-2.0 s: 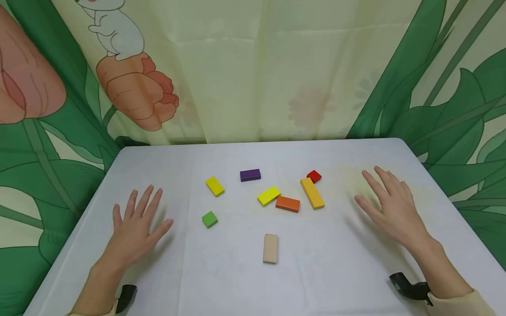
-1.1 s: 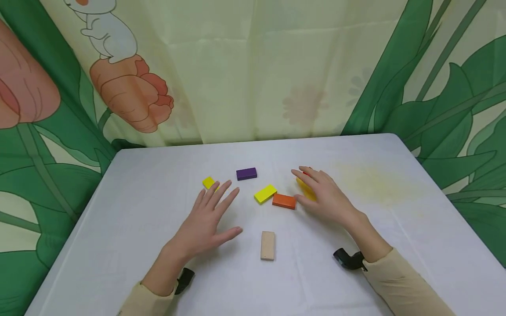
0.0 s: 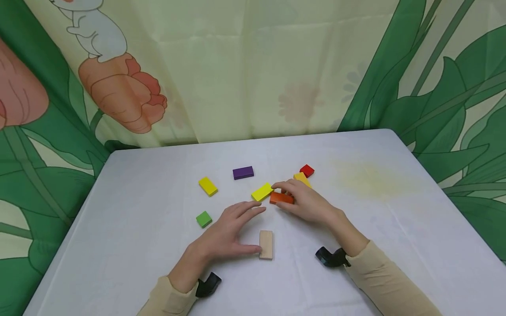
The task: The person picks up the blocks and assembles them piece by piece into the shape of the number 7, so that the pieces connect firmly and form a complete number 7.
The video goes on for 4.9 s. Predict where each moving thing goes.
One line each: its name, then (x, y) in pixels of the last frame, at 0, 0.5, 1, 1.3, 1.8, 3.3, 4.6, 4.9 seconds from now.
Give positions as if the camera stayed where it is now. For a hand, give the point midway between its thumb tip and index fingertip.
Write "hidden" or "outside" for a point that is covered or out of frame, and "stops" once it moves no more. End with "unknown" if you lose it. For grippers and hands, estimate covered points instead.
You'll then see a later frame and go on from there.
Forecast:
natural wood rectangular block: (266, 245) (266, 245) (266, 244) (266, 242) (267, 236) stops
orange rectangular block: (281, 198) (281, 200) (279, 200) (275, 204) (274, 204) (269, 205) stops
left hand: (266, 230) (270, 244) (268, 247) (267, 245) (267, 238) stops
right hand: (277, 198) (278, 201) (276, 201) (275, 202) (274, 201) (270, 204) stops

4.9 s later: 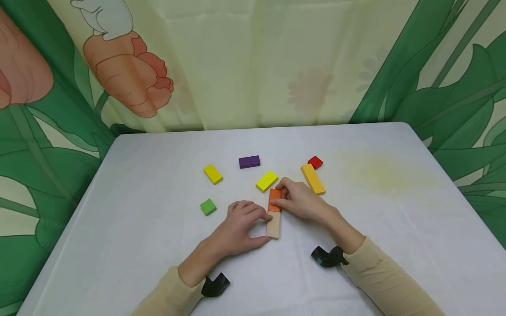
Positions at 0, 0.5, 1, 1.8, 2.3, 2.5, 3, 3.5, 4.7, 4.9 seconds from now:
right hand: (277, 199) (278, 199) (277, 201) (276, 181) (273, 181) (273, 181) (275, 177) (272, 176) (277, 178) (277, 179)

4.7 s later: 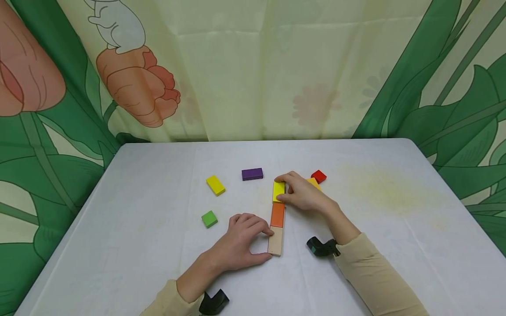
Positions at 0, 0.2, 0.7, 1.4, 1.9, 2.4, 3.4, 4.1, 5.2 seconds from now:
natural wood rectangular block: (276, 241) (276, 241) (276, 241) (276, 241) (276, 242) (277, 244) (279, 251) stops
long amber block: (315, 183) (315, 183) (315, 183) (315, 183) (315, 183) (315, 183) (315, 183) (315, 183) (314, 194)
right hand: (280, 190) (280, 191) (280, 191) (281, 191) (280, 193) (280, 195) (279, 200) (303, 177) (313, 187)

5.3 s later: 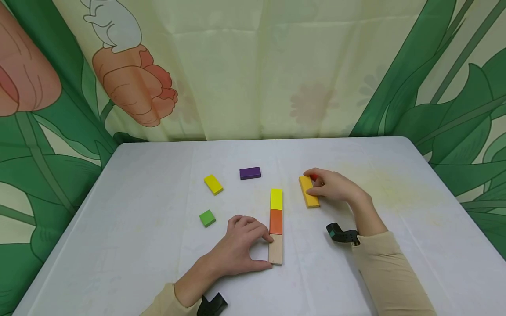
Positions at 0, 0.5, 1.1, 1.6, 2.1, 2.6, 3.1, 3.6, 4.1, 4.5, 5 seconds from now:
natural wood rectangular block: (276, 249) (276, 249) (276, 249) (276, 249) (276, 249) (276, 248) (276, 249) (275, 253) (274, 258) (274, 262) (274, 263)
orange rectangular block: (276, 222) (276, 222) (276, 222) (276, 222) (276, 222) (276, 222) (276, 222) (276, 225) (275, 229) stops
long amber block: (309, 191) (299, 183) (286, 176) (281, 174) (276, 175) (276, 175) (276, 176) (277, 178) (278, 181) stops
right hand: (309, 185) (300, 176) (289, 170) (284, 167) (279, 169) (278, 170) (278, 170) (279, 172) (281, 176) stops

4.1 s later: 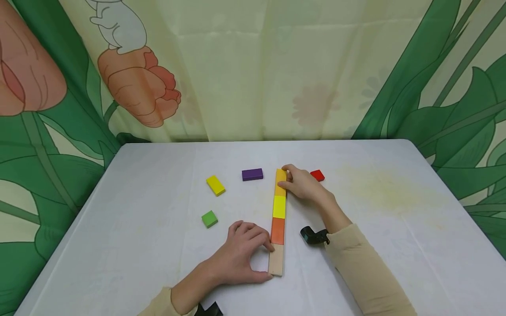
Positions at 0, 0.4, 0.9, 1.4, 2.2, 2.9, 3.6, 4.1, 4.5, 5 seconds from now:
small red square block: (317, 176) (317, 176) (317, 176) (317, 176) (310, 173) (290, 166) (284, 167) stops
right hand: (284, 177) (283, 179) (283, 179) (311, 165) (311, 172) (291, 165) (285, 166) stops

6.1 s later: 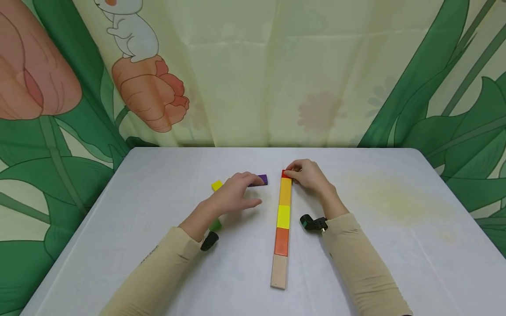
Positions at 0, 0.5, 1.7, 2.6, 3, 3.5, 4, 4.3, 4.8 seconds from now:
purple rectangular block: (259, 180) (257, 181) (256, 180) (262, 174) (268, 173) (271, 173) stops
left hand: (265, 194) (261, 186) (259, 182) (264, 175) (270, 174) (273, 173) stops

